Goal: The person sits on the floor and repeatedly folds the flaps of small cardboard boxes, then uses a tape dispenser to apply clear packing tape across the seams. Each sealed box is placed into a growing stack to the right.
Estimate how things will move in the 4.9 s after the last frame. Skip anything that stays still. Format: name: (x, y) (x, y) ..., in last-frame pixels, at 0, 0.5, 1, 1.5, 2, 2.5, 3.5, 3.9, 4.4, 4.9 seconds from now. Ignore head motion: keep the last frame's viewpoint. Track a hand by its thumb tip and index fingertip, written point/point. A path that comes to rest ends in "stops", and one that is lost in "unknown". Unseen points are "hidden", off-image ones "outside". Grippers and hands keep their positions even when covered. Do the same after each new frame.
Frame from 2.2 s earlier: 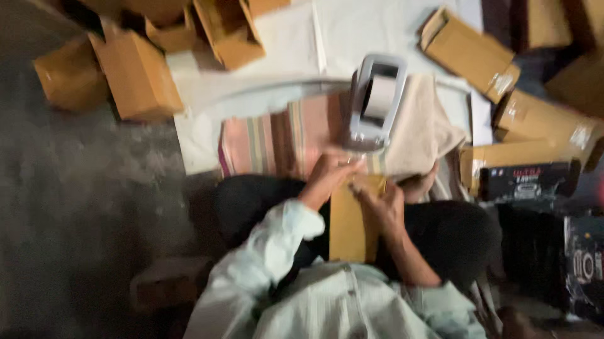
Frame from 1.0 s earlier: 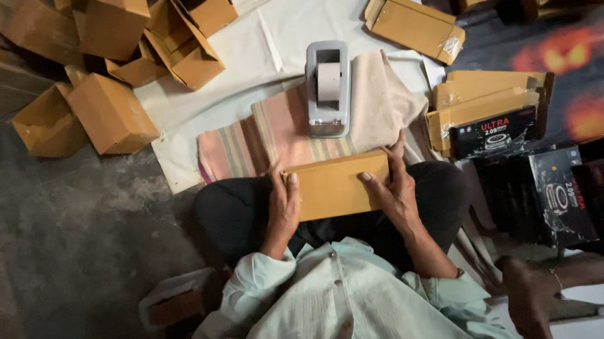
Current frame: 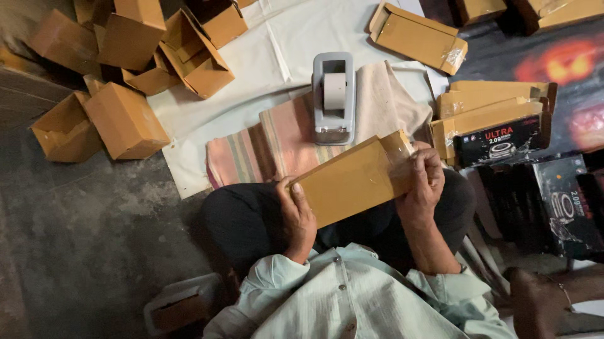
small flat brown cardboard box: (349, 181) (339, 185) (336, 180) (337, 170) (343, 174) (333, 179) (330, 176) (330, 183) (340, 167) (341, 163)
left hand: (297, 186)/(296, 179) (293, 191)/(289, 181) (298, 177)/(295, 168) (298, 156)/(299, 151) (351, 185)/(318, 151) (377, 188)/(373, 144) (365, 210)/(352, 179) (319, 177)/(303, 156) (313, 144)/(310, 144) (310, 144)/(305, 130)
right hand: (420, 161)/(415, 163) (381, 167)/(391, 150) (374, 162)/(378, 143) (373, 151)/(373, 137) (376, 150)/(373, 146) (363, 169)/(373, 141) (358, 162)/(360, 151) (349, 167)/(347, 153) (371, 145)/(380, 137) (376, 143)/(379, 134)

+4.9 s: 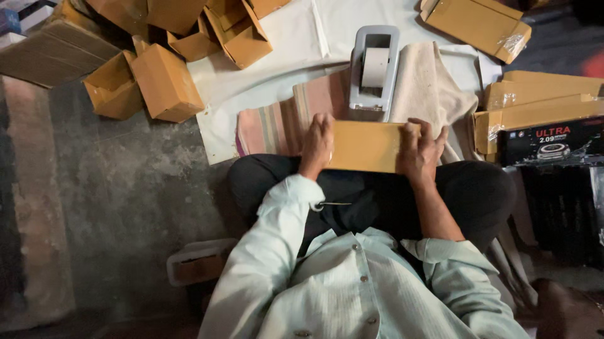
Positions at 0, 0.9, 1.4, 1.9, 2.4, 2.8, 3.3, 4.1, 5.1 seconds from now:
small flat brown cardboard box: (535, 119) (535, 119) (535, 119) (535, 119) (535, 119) (535, 119) (522, 123) (435, 136) (347, 177)
left hand: (337, 125)/(333, 110) (352, 141)/(335, 130) (366, 149)/(337, 129) (358, 145)/(331, 134) (320, 138)/(320, 123) (343, 150)/(337, 147) (348, 153)/(339, 153) (442, 185)/(413, 115) (332, 142)/(323, 125)
right hand: (405, 128)/(409, 120) (377, 149)/(410, 124) (377, 141)/(408, 122) (387, 140)/(407, 118) (409, 151)/(414, 134) (524, 86)/(518, 88) (475, 135)/(474, 117) (430, 110)/(438, 106) (358, 165)/(370, 140)

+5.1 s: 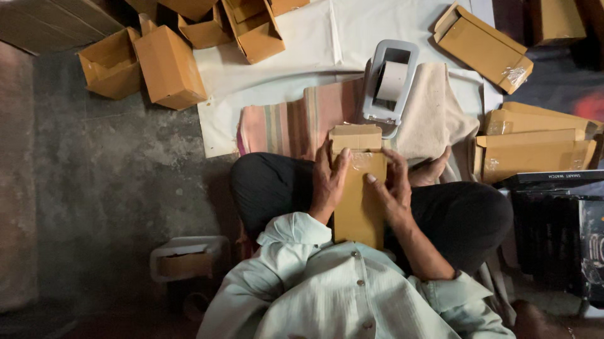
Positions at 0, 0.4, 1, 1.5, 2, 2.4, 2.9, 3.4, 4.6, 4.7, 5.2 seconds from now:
small flat brown cardboard box: (359, 188) (367, 198) (371, 207) (370, 201) (369, 203) (374, 180) (376, 178) (368, 180) (373, 188) (373, 188) (376, 198)
left hand: (347, 151)/(339, 133) (349, 156)/(349, 159) (367, 161)/(364, 154) (360, 150)/(363, 140) (376, 113)/(364, 122) (379, 113)/(372, 119) (366, 131)/(365, 137) (359, 140)/(358, 143) (363, 142)/(356, 140) (361, 143)/(356, 141) (363, 122)/(370, 133)
right hand: (370, 177)/(384, 153) (389, 162)/(397, 146) (383, 168)/(394, 158) (368, 168)/(381, 161) (363, 170)/(365, 168) (371, 144)/(370, 143) (373, 139)/(369, 136) (376, 148)/(372, 138) (376, 149)/(374, 148) (374, 149)/(372, 149) (374, 158)/(372, 158)

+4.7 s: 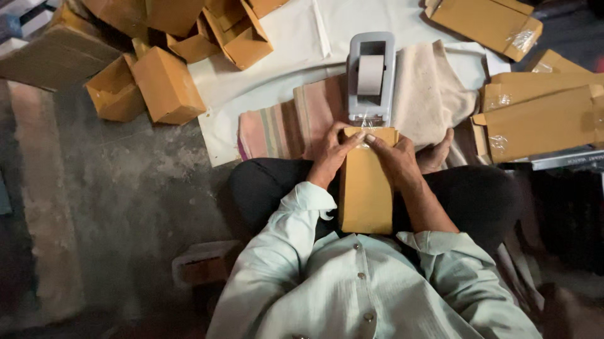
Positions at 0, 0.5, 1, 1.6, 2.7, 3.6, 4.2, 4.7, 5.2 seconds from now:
small flat brown cardboard box: (368, 181) (372, 191) (369, 191) (369, 190) (366, 205) (356, 194) (392, 170) (371, 171) (362, 177)
left hand: (360, 135)/(356, 132) (357, 113)/(369, 122) (376, 127)/(376, 135) (364, 139)/(363, 138) (374, 188)/(359, 171) (338, 158)/(337, 149) (381, 205)/(349, 161) (416, 193)/(394, 127) (418, 189)/(389, 139)
right hand: (372, 140)/(371, 139) (371, 149)/(371, 149) (368, 149)/(371, 149) (369, 150)/(373, 149) (364, 203)/(363, 182) (399, 171)/(413, 157) (422, 170)/(421, 161) (427, 168)/(411, 175) (416, 171)/(415, 164)

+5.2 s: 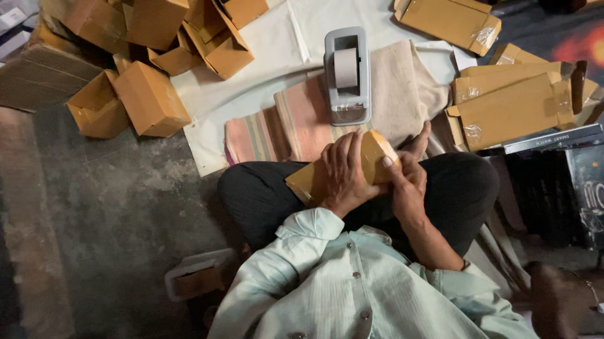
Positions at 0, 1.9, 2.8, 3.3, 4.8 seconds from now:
small flat brown cardboard box: (342, 170) (349, 163) (345, 162) (349, 164) (346, 152)
left hand: (394, 177)/(362, 130) (309, 155)/(298, 144) (380, 188)/(376, 146) (343, 180)/(325, 141) (327, 152)/(300, 130)
right hand: (391, 160)/(390, 155) (399, 138)/(395, 131) (392, 132)/(421, 121) (384, 143)/(390, 130) (384, 129)/(376, 129)

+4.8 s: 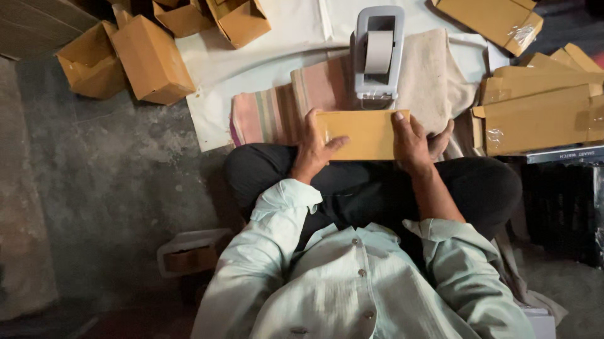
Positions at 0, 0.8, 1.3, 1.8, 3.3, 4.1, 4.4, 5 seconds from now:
small flat brown cardboard box: (361, 136) (360, 135) (361, 133) (358, 137) outside stops
left hand: (344, 133)/(319, 105) (335, 134)/(316, 107) (332, 157)/(312, 112) (328, 128)/(320, 115) (342, 145)/(340, 133) (375, 176)/(361, 169) (374, 174)/(361, 169) (375, 169)/(364, 164)
right hand: (404, 115)/(393, 115) (405, 116)/(396, 117) (408, 111)/(398, 114) (452, 117)/(423, 105) outside/(587, 63) (461, 78)/(465, 71) (479, 72)/(484, 69) (511, 104)/(515, 82)

